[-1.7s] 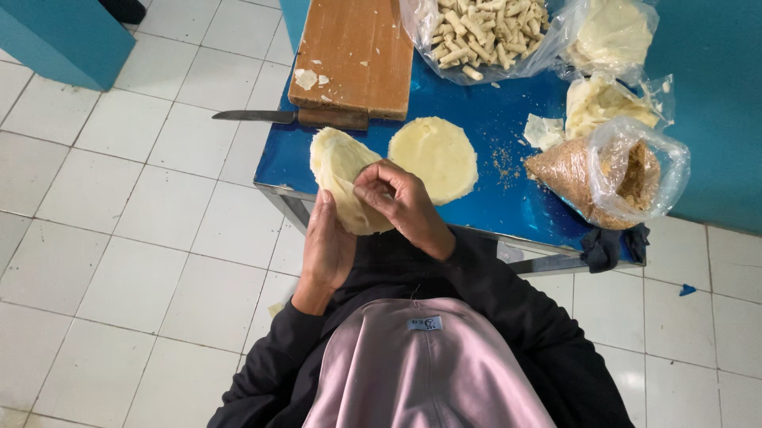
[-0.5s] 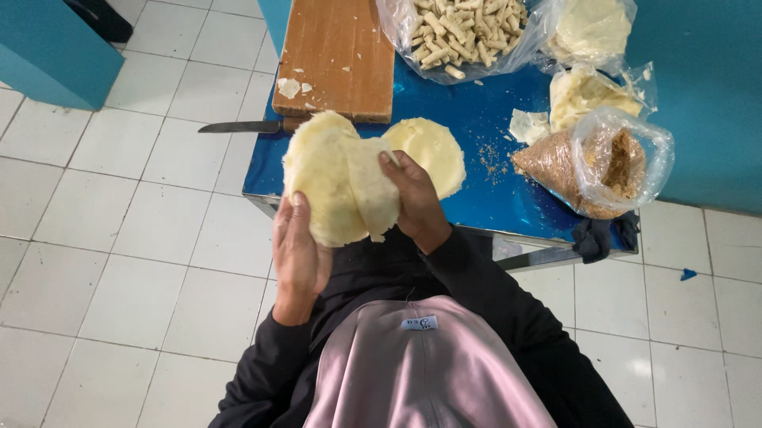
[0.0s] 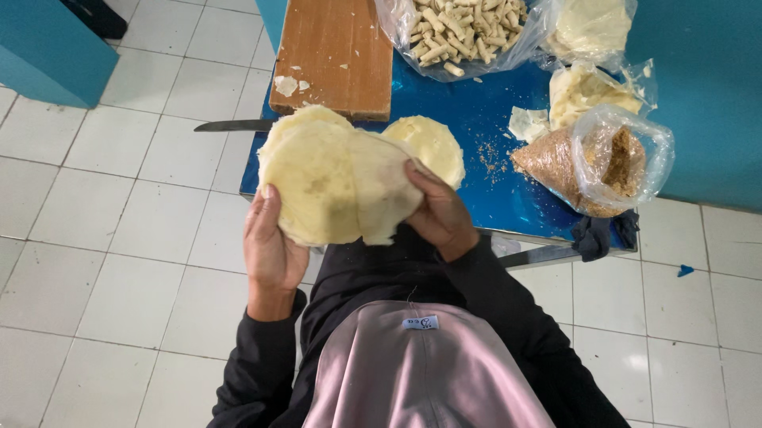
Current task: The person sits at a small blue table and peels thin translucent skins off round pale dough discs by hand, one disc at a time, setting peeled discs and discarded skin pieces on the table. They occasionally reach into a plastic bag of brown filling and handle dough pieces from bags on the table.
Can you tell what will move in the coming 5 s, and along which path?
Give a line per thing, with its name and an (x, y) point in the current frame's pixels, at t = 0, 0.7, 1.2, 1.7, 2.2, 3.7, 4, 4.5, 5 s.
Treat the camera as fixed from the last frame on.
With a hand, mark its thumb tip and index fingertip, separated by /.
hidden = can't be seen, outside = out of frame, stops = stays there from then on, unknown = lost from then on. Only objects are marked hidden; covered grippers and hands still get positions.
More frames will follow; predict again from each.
stack of round pale dough wrappers: (307, 176) (300, 183) (317, 176) (321, 180) (334, 175) (319, 192) (326, 192) (328, 192) (332, 188)
thin translucent dough sheet: (385, 185) (411, 152) (415, 152) (415, 152) (415, 152) hidden hidden hidden hidden
thin translucent dough sheet: hidden hidden hidden hidden (353, 180) (413, 149) stops
left hand: (267, 188)/(287, 162) (247, 197)/(272, 172) (284, 197)/(299, 172) (314, 195)/(310, 169) (315, 192)/(319, 167) (272, 205)/(289, 179) (286, 206)/(289, 180) (314, 209)/(305, 189) (328, 207)/(311, 186)
right hand: (415, 164)/(393, 155) (416, 178)/(394, 159) (353, 198)/(348, 170) (344, 184)/(337, 184) (356, 176)/(349, 169) (422, 191)/(397, 173) (392, 197)/(380, 168) (342, 209)/(343, 202) (347, 201)/(345, 204)

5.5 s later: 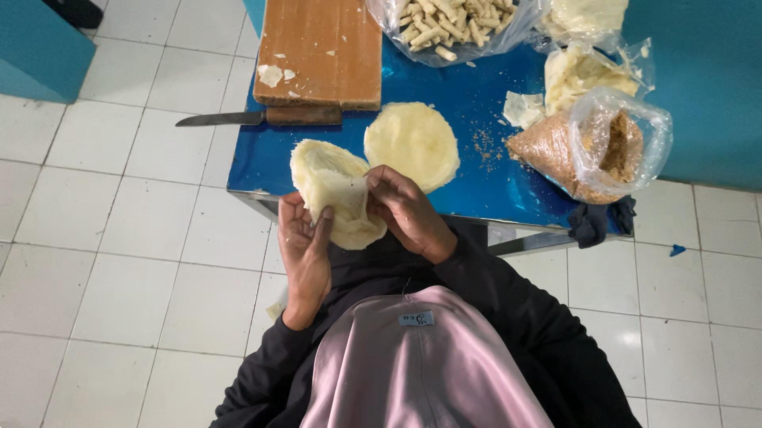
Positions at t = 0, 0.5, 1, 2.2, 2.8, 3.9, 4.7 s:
stack of round pale dough wrappers: (333, 190) (357, 179) (372, 175) (313, 143) (282, 107) (303, 170) (328, 170)
thin translucent dough sheet: (346, 196) hidden hidden (359, 155) (370, 155) (410, 136) (417, 144)
left hand: (333, 209)/(315, 191) (358, 199)/(352, 187) (375, 192)/(367, 184) (282, 163)/(274, 149) (237, 134)/(240, 112) (253, 178)/(273, 152) (295, 185)/(298, 168)
right hand: (371, 178)/(361, 186) (371, 190)/(366, 174) (391, 187)/(388, 182) (383, 156)/(362, 141) (421, 162)/(398, 151) (407, 176)/(389, 151) (349, 205)/(351, 176)

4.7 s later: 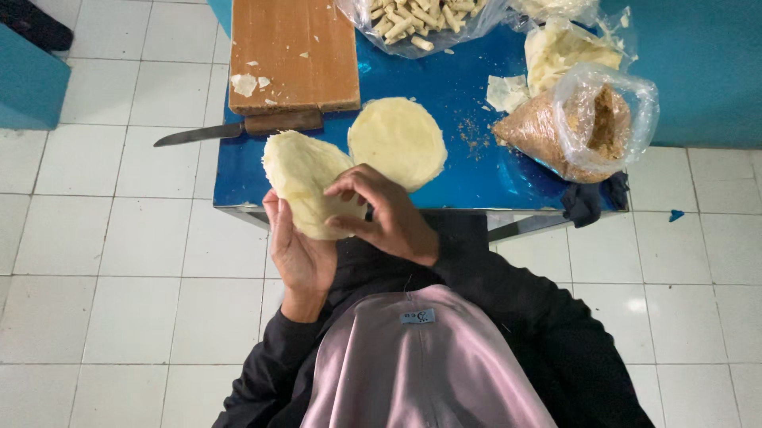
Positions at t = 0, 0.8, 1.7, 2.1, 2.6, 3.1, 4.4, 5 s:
stack of round pale dough wrappers: (312, 184) (312, 179) (308, 177) (284, 182) (290, 198) (293, 192) (322, 186) (316, 190)
thin translucent dough sheet: hidden (334, 179) (358, 180) (387, 194) (392, 106) (393, 144) (399, 148) (399, 148)
thin translucent dough sheet: hidden hidden hidden hidden hidden hidden (346, 184) (362, 189)
left hand: (280, 202)/(282, 185) (299, 196)/(288, 185) (274, 187)/(268, 176) (238, 186)/(252, 156) (232, 200)/(256, 173) (240, 206)/(266, 176) (281, 202)/(311, 173) (257, 197)/(298, 168)
right hand: (337, 218)/(336, 188) (357, 169)/(349, 178) (378, 167)/(358, 160) (429, 178)/(407, 176) (410, 136)/(395, 121) (407, 185)/(386, 157) (368, 170)/(344, 171) (380, 166)/(361, 155)

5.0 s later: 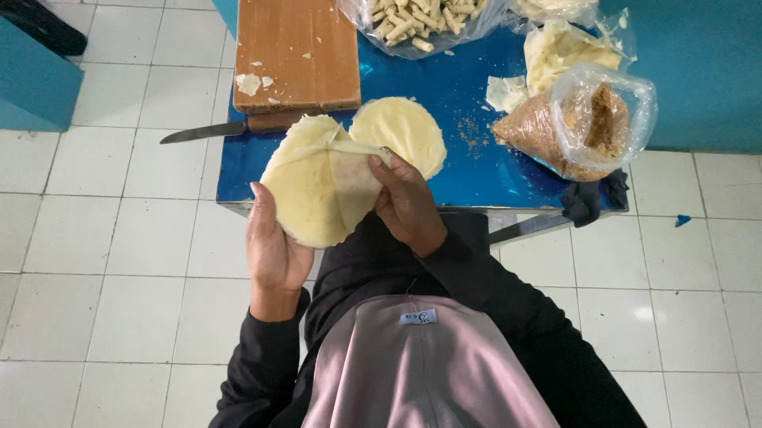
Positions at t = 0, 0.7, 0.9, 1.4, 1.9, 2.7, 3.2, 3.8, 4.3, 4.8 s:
stack of round pale dough wrappers: (312, 182) (294, 183) (298, 182) (294, 179) (284, 179) (324, 161) (330, 162) (332, 155) (346, 155) (356, 156)
thin translucent dough sheet: (357, 181) (444, 132) (424, 61) (391, 133) (405, 140) stops
left hand: (253, 186)/(294, 159) (227, 175)/(267, 155) (235, 177)/(271, 155) (255, 187)/(271, 160) (236, 182)/(268, 159) (339, 183)/(334, 160) (340, 188)/(330, 153) (348, 189)/(333, 145) (348, 180)/(333, 136) (347, 170)/(343, 157)
right hand: (376, 159)/(358, 149) (473, 118)/(457, 113) (436, 103)/(428, 87) (399, 176)/(380, 149) (316, 219)/(313, 206) (346, 193)/(346, 182) (358, 175)/(352, 175) (351, 183)/(354, 179) (365, 169)/(362, 174) (374, 161)/(368, 167)

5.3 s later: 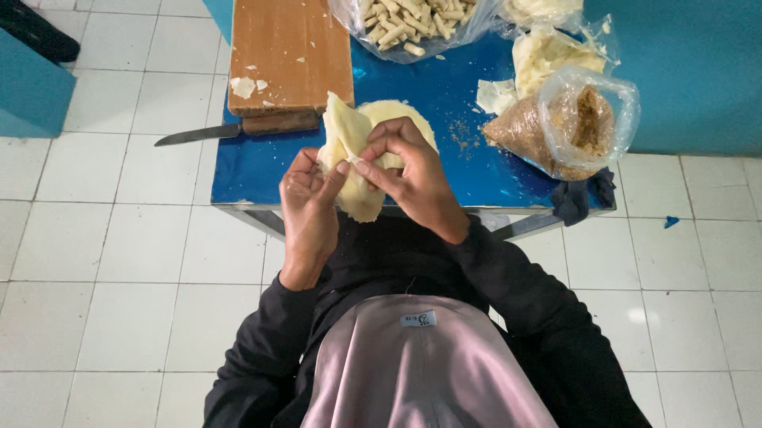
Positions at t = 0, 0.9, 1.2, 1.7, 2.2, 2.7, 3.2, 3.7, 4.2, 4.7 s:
stack of round pale dough wrappers: (350, 156) (354, 158) (357, 153) (367, 162) (366, 157) (377, 167) (377, 149) (381, 138) (374, 140) (359, 136)
thin bunch of pale dough wrappers: hidden hidden hidden hidden hidden hidden hidden hidden (386, 112) (423, 102)
left hand: (342, 162)/(337, 157) (337, 157)/(335, 143) (334, 158)/(333, 144) (353, 150)/(346, 153) (364, 158)/(351, 163) (362, 164)/(353, 160) (324, 135)/(352, 113) (382, 167)/(381, 136) (376, 154)/(379, 136) (343, 149)/(343, 125)
right hand: (358, 166)/(362, 162) (378, 137)/(376, 140) (389, 136)/(388, 137) (382, 142)/(378, 141) (386, 150)/(385, 148) (392, 154)/(388, 153) (412, 147)/(413, 103) (410, 143)/(447, 93) (415, 139)/(415, 137) (473, 90)/(461, 87)

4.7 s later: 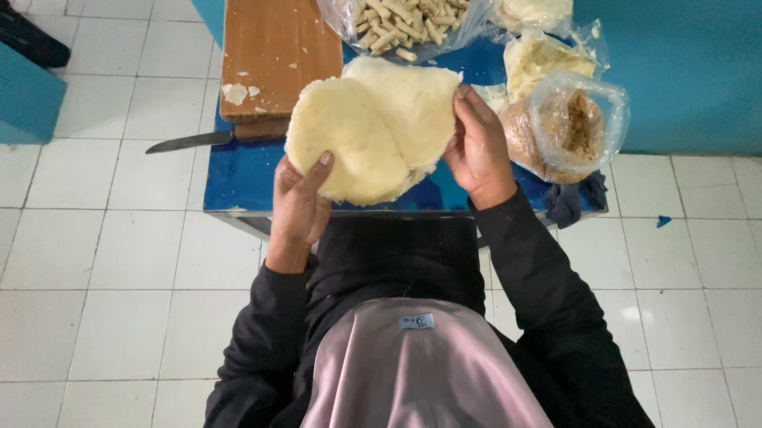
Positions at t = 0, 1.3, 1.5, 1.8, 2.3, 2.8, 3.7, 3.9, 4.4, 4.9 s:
stack of round pale dough wrappers: (345, 141) (288, 170) stops
thin bunch of pale dough wrappers: (411, 107) (361, 158) (372, 164) (365, 160) (373, 177) (322, 185) (157, 192) (214, 181) (294, 173) (322, 168)
thin translucent dough sheet: hidden hidden hidden hidden (399, 150) (391, 161) (358, 142) (377, 146) (382, 146) (381, 140)
left hand: (329, 155)/(330, 131) (371, 169)/(365, 161) (370, 174)/(371, 168) (376, 170)/(376, 167) (342, 170)/(358, 168) (255, 179)/(268, 169) (90, 198)/(104, 166) (157, 176)/(178, 148) (263, 162)/(268, 145) (308, 170)/(310, 166)
right hand: (461, 94)/(449, 92) (394, 164)/(404, 130) (386, 164)/(387, 143) (390, 168)/(393, 156) (393, 148)/(386, 138) (403, 127)/(400, 131) (341, 119)/(339, 121) (368, 112)/(375, 119) (399, 117)/(404, 102) (327, 176)/(332, 163)

